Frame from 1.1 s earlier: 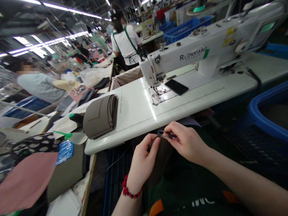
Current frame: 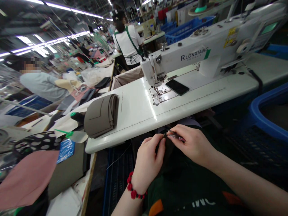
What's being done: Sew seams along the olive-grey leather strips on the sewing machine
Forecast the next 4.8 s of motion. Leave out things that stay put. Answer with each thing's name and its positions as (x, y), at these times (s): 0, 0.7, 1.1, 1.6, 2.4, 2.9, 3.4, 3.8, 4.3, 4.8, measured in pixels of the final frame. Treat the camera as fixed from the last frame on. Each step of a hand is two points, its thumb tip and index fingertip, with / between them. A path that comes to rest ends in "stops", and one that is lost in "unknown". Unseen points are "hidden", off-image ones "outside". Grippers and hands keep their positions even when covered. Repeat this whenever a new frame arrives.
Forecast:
olive-grey leather strip: (166, 155) (163, 150) (154, 149) (134, 123) (155, 121) (153, 118) (153, 114) (152, 112) stops
small thread snips: (175, 136) (198, 121) (188, 131) (169, 138) (166, 110) (164, 100) (164, 101) (165, 98) hidden hidden
left hand: (164, 142)/(167, 140) (160, 145)/(164, 140) (149, 155)/(154, 159) (132, 88)/(134, 88) (158, 109)/(156, 96) (158, 107)/(156, 96) (159, 106)/(155, 95) (159, 105)/(155, 95) stops
right hand: (173, 137)/(171, 137) (194, 124)/(197, 126) (178, 138)/(172, 130) (159, 138)/(161, 144) (177, 138)/(184, 141) (166, 99)/(158, 98) (167, 100)/(157, 99) (167, 97)/(161, 97) (173, 82)/(169, 84) (172, 82)/(171, 86)

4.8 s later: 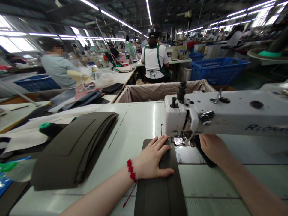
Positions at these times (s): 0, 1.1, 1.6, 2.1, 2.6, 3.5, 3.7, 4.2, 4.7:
olive-grey leather strip: (160, 185) (160, 185) (161, 184) (161, 185) (160, 187) (162, 191) (164, 186) (162, 175) (162, 164)
left hand: (174, 175)/(173, 149) (174, 173)/(172, 148) (174, 170)/(172, 146) (174, 172)/(173, 148) (174, 175)/(173, 149) (163, 207)/(171, 176) (161, 196)/(170, 171) outside/(175, 177) (170, 212)/(174, 171)
right hand: (203, 137)/(198, 140) (193, 137)/(199, 145) (193, 136)/(200, 145) (195, 135)/(199, 143) (195, 135)/(199, 144) (185, 162)/(175, 150) (185, 160)/(175, 148) stops

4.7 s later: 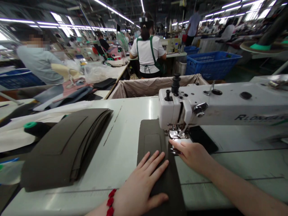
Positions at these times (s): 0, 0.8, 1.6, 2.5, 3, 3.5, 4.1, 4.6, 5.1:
olive-grey leather strip: (158, 157) (156, 142) (151, 127) (150, 116) (150, 115) (150, 115) (150, 114) (131, 167) (126, 168)
small thread snips: (176, 151) (176, 151) (176, 152) (178, 152) (178, 152) (177, 152) (183, 151) (184, 153) (170, 163)
left hand: (166, 199)/(169, 162) (158, 184)/(170, 174) (159, 160)/(166, 151) (156, 142)/(163, 136) (157, 142)/(165, 135) (156, 142)/(165, 135) (158, 140)/(161, 128) outside/(136, 205) outside/(115, 211)
right hand: (180, 151)/(171, 141) (180, 151)/(171, 141) (182, 152)/(171, 142) (182, 153)/(170, 144) (182, 153)/(170, 143) (182, 153)/(170, 144) (184, 150)/(175, 143) (182, 153)/(176, 144) (167, 162)/(155, 146)

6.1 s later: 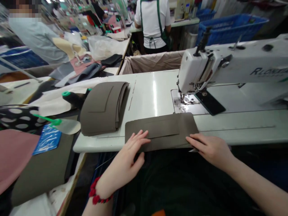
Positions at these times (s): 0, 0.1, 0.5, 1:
small thread snips: (194, 150) (194, 149) (218, 142) (220, 159)
left hand: (143, 151)/(151, 141) (160, 152)/(163, 135) (163, 148)/(166, 133) (204, 146)/(208, 140)
right hand: (198, 144)/(188, 139) (199, 143)/(190, 137) (212, 143)/(211, 142) (210, 157)/(208, 160)

